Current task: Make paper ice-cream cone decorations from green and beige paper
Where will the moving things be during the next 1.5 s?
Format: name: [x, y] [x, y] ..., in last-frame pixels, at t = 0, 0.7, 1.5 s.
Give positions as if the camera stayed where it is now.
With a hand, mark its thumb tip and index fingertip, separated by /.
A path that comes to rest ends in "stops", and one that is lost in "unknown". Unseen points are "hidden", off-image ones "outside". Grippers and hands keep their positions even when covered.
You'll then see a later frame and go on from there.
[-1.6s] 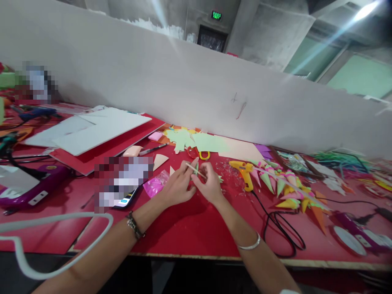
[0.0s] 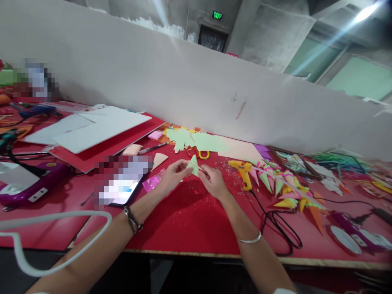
thin wooden stick: [202, 170] [208, 161] [207, 163]
left hand: [194, 169]/[192, 169] [187, 165]/[184, 166] [192, 167]/[193, 172]
right hand: [198, 172]/[197, 174] [212, 168]/[208, 169] [203, 168]/[204, 159]

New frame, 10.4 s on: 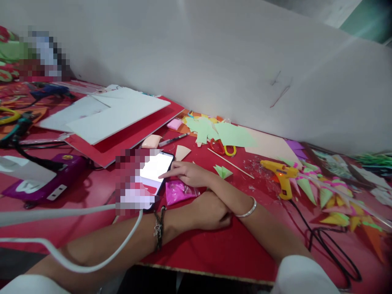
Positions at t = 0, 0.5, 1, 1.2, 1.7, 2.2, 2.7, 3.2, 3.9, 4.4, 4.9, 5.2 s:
left hand: [231, 216]/[235, 207] [230, 216]/[234, 207] [231, 216]/[235, 207] [230, 216]/[234, 207] [231, 216]/[236, 207] [231, 216]/[236, 207] [231, 219]/[232, 213] [138, 147]/[145, 153] [142, 157]/[153, 158] [145, 158]/[151, 164] [138, 151]/[149, 153] [143, 156]/[150, 162]
right hand: [180, 173]/[160, 177] [179, 169]/[162, 166] [177, 167]/[164, 162] [177, 166]/[165, 158] [179, 168]/[162, 164] [177, 167]/[164, 160] [186, 162]/[174, 153] [251, 174]/[242, 171] [246, 178]/[237, 176] stops

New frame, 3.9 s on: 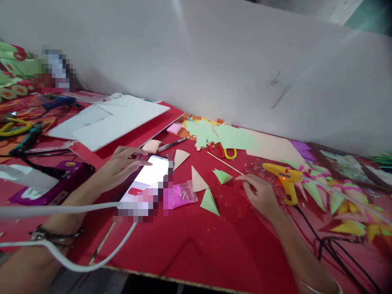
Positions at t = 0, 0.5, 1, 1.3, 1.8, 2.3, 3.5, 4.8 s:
left hand: [140, 163]/[151, 164] [143, 163]/[149, 169] [135, 157]/[147, 158] [140, 161]/[148, 168] [140, 161]/[148, 166] [142, 162]/[150, 165] [154, 178]/[158, 185] [223, 210]/[210, 197]
right hand: [246, 183]/[237, 180] [247, 182]/[237, 179] [245, 182]/[236, 180] [245, 182]/[236, 181] [245, 182]/[236, 181] [245, 182]/[236, 180] [247, 181]/[238, 179] [250, 180]/[243, 176]

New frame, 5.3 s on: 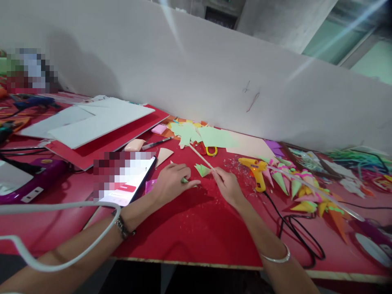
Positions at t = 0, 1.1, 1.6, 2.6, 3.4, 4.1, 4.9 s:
green paper triangle: [185, 180] [192, 166] [188, 163] [184, 170] [196, 171] [195, 173] [191, 176]
thin wooden stick: [205, 161] [218, 158] [202, 165] [205, 178] [212, 184] [215, 189] [213, 190]
left hand: [199, 181]/[186, 181] [194, 172]/[187, 181] [192, 169]/[190, 176] [189, 170]/[188, 181] [197, 179]/[193, 174] [199, 179]/[193, 193] [200, 187]/[198, 191]
right hand: [214, 173]/[209, 175] [221, 168]/[209, 173] [209, 175]/[206, 171] [207, 181]/[202, 182] [202, 182]/[201, 189] [200, 185]/[201, 189] [200, 185]/[199, 193]

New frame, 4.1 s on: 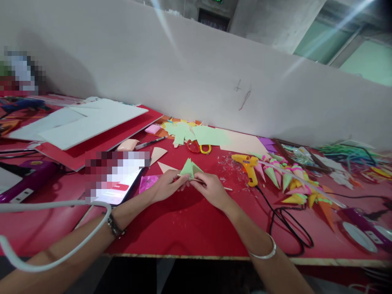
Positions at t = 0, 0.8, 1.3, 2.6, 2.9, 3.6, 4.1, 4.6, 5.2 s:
green paper triangle: [187, 170] [183, 173] [181, 173] [180, 173] [182, 177] [182, 178] [188, 188] [185, 184] [188, 191]
thin wooden stick: [207, 185] [205, 185] hidden [216, 182] [214, 184] [215, 182] [213, 191] [214, 182] [213, 194]
left hand: [190, 175]/[185, 189] [191, 183]/[190, 188] [190, 176]/[183, 191] [189, 174]/[179, 190] [191, 179]/[180, 192] [189, 182]/[184, 195] [185, 188]/[181, 189] [189, 185]/[176, 196] [188, 191]/[181, 191]

